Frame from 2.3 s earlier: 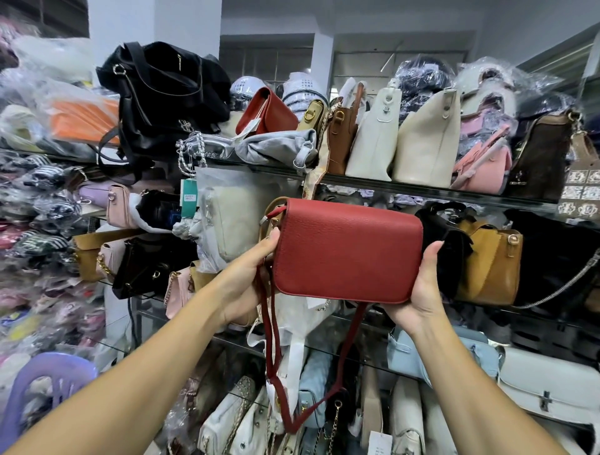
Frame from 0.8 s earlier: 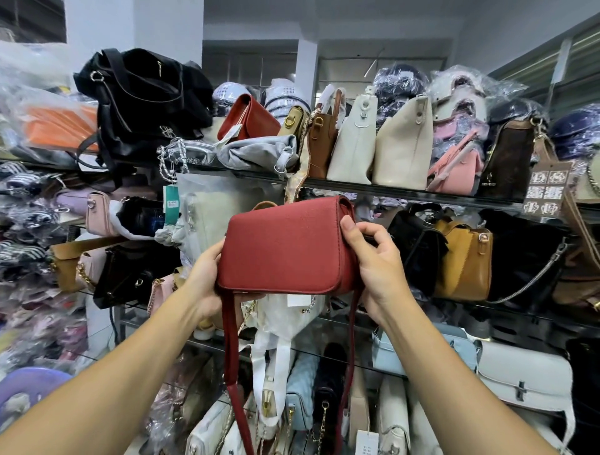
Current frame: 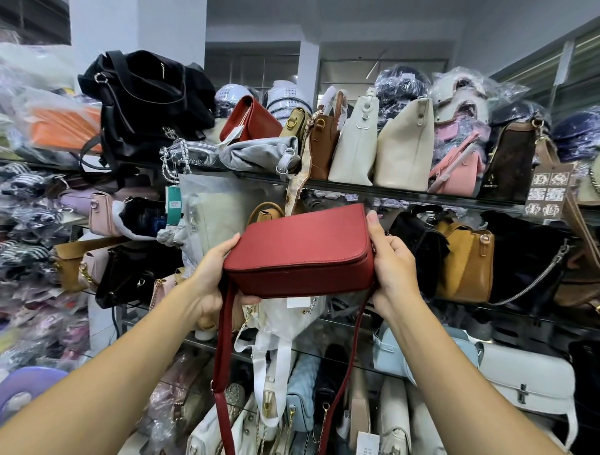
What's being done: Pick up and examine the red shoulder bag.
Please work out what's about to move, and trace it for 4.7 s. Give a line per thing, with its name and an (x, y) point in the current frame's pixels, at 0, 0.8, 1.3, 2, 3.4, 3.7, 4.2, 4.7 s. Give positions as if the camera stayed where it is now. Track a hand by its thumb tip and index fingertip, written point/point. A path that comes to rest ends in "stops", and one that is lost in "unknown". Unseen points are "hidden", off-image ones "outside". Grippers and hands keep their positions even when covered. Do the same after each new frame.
red shoulder bag: (300, 251) (326, 254) (324, 250) (330, 251) (313, 235) (311, 235) (304, 241) (305, 242)
left hand: (244, 234)/(261, 257) (270, 213)/(285, 242) (260, 215)/(280, 238) (300, 269)/(297, 220) (325, 282)/(290, 199) (313, 279)/(285, 201) (311, 287)/(286, 224) (321, 293)/(304, 244)
right hand: (368, 213)/(369, 244) (378, 247)/(367, 256) (397, 232)/(360, 243) (358, 219)/(361, 237) (347, 233)/(352, 242) (349, 254)/(350, 257) (336, 255)/(334, 255) (333, 244)/(340, 252)

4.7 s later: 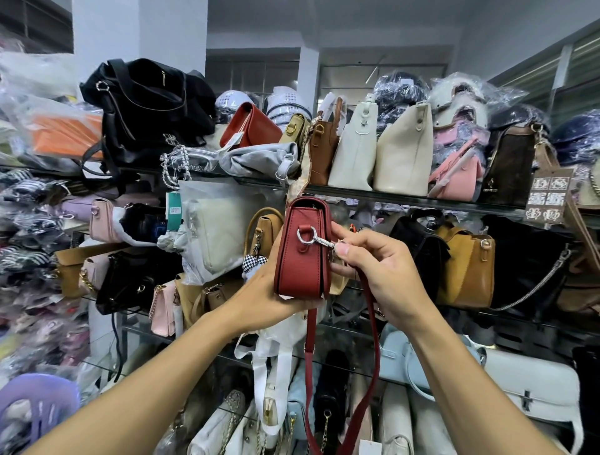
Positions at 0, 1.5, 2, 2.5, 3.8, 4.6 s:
red shoulder bag: (304, 249) (320, 256) (305, 255) (325, 245) (333, 270) (331, 267)
left hand: (320, 300)/(303, 251) (336, 292)/(304, 213) (285, 211)/(320, 240) (298, 231)/(304, 238) (264, 219)/(294, 231) (244, 220)/(281, 235)
right hand: (332, 251)/(339, 259) (357, 234)/(353, 238) (300, 255)/(304, 261) (263, 314)/(259, 284) (421, 248)/(374, 252) (422, 237)/(385, 249)

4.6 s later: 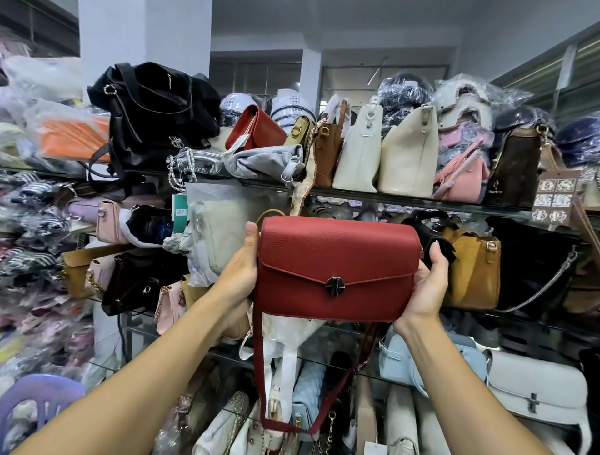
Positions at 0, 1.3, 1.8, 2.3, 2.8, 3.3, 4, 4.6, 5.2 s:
red shoulder bag: (337, 269) (292, 259) (303, 254) (322, 251) (346, 255) (348, 256) (322, 260) (298, 247) (307, 266)
left hand: (252, 223)/(288, 237) (244, 234)/(264, 249) (256, 250)/(273, 262) (260, 235)/(274, 246) (281, 227)/(287, 232) (281, 225)/(287, 231) (300, 240)/(293, 248) (272, 229)/(251, 231) (278, 275)/(250, 225)
right hand: (428, 239)/(392, 251) (354, 220)/(359, 243) (365, 200)/(383, 242) (387, 214)/(384, 232) (394, 254)/(389, 257) (392, 260)/(388, 261) (388, 225)/(372, 246) (372, 252)/(360, 259) (392, 234)/(348, 242)

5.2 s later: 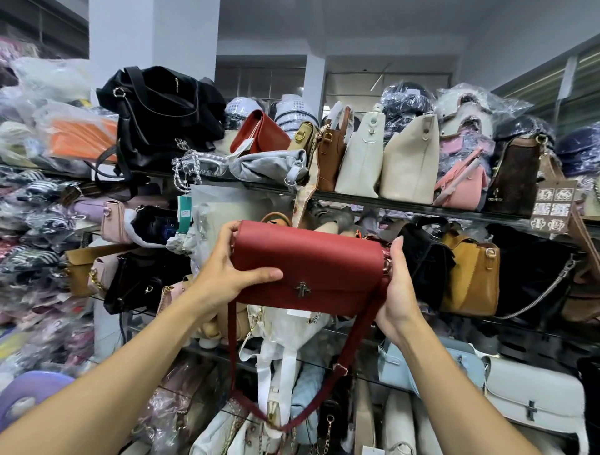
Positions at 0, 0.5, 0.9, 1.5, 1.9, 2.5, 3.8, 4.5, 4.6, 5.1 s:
red shoulder bag: (309, 268) (332, 276) (339, 274) (315, 261) (306, 259) (306, 268) (332, 265) (352, 266) (352, 265) (324, 258)
left hand: (282, 277)/(255, 228) (282, 285)/(276, 240) (284, 285)/(280, 238) (278, 285)/(262, 228) (272, 279)/(252, 230) (271, 291)/(267, 248) (297, 281)/(276, 239) (326, 273)/(293, 248) (326, 270)/(294, 249) (292, 230)/(275, 256)
right hand: (393, 239)/(351, 246) (429, 248)/(373, 255) (434, 246)/(381, 250) (432, 222)/(382, 228) (424, 214)/(375, 222) (406, 214)/(368, 227) (408, 235)/(388, 247) (389, 269)/(374, 269) (392, 265)/(373, 266) (383, 246)/(362, 257)

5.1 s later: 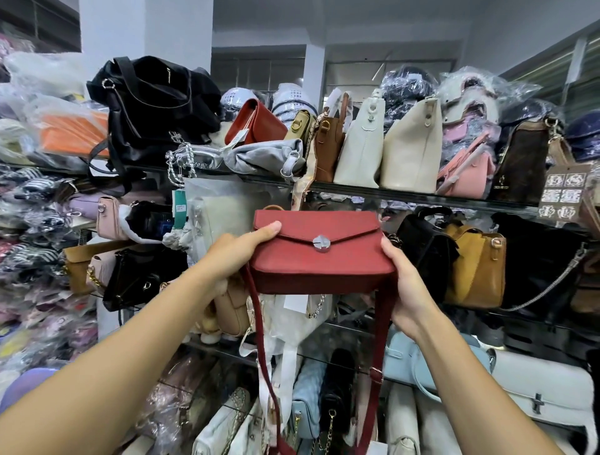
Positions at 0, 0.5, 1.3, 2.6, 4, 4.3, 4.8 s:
red shoulder bag: (321, 251) (316, 270) (322, 264) (279, 258) (310, 267) (321, 269) (319, 259)
left hand: (285, 223)/(270, 250) (271, 236)/(267, 261) (274, 228)/(266, 272) (222, 240)/(238, 275) (255, 232)/(264, 254) (271, 234)/(277, 247) (271, 282)/(264, 231)
right hand: (382, 238)/(361, 250) (371, 245)/(354, 274) (380, 248)/(366, 283) (346, 227)/(332, 269) (366, 252)/(356, 264) (375, 259)/(369, 273) (382, 262)/(371, 241)

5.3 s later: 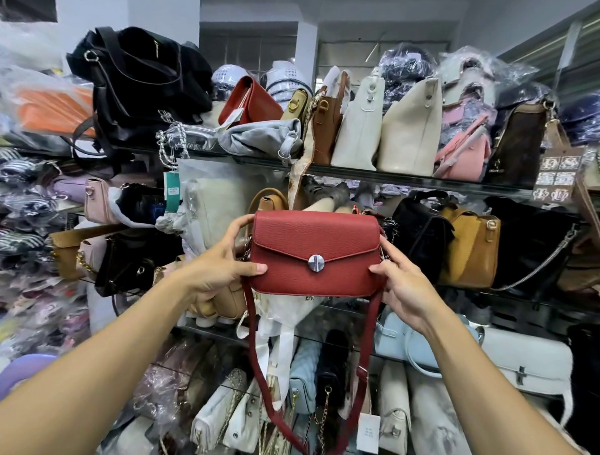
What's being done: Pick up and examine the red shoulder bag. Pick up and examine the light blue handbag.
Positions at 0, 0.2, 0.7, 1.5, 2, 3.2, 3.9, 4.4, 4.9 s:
red shoulder bag: (316, 253) (324, 271) (333, 321) (338, 326) (329, 320) (334, 320) (340, 316) (330, 314) (330, 314)
light blue handbag: (417, 340) (417, 340) (417, 340) (417, 340) (417, 340) (417, 340) (402, 295) (476, 310) (490, 312)
left hand: (264, 270)/(262, 217) (272, 285)/(271, 236) (284, 325)/(289, 290) (302, 311)/(298, 315) (293, 308)/(289, 307) (301, 317)/(291, 315) (330, 311)/(297, 296) (394, 322)/(370, 294) (399, 335)/(387, 298)
right hand: (369, 268)/(370, 233) (365, 278)/(378, 250) (365, 345)/(380, 321) (363, 332)/(377, 318) (358, 322)/(369, 308) (364, 324)/(377, 309) (393, 325)/(399, 316) (449, 334)/(468, 319) (462, 353)/(459, 313)

